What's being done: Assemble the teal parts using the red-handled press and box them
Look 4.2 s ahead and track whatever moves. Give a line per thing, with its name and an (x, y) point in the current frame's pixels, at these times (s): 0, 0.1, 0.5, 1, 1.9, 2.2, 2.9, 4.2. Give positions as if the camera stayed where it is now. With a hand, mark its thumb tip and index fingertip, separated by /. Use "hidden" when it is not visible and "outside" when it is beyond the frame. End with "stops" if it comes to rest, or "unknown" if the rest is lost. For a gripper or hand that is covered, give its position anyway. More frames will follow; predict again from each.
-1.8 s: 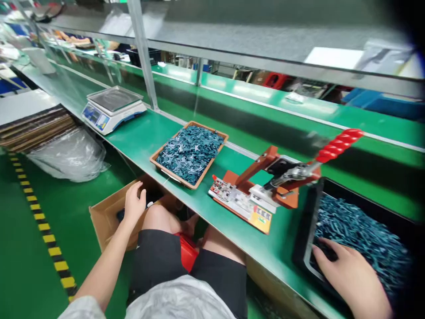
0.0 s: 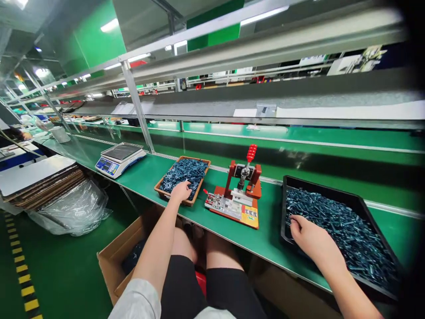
small teal plastic clip part: hidden hidden hidden hidden (188, 182) (221, 200) (230, 204) (233, 208)
slim teal plastic lever part: hidden hidden hidden (306, 226) (257, 220) (258, 219) (257, 216) (242, 212)
left hand: (191, 190)/(191, 185) (191, 191)/(190, 185) (192, 190)/(192, 184) (194, 189)/(193, 188) (189, 181)/(189, 181) (221, 201)/(222, 200) (231, 204)/(234, 206) (234, 212)/(236, 207)

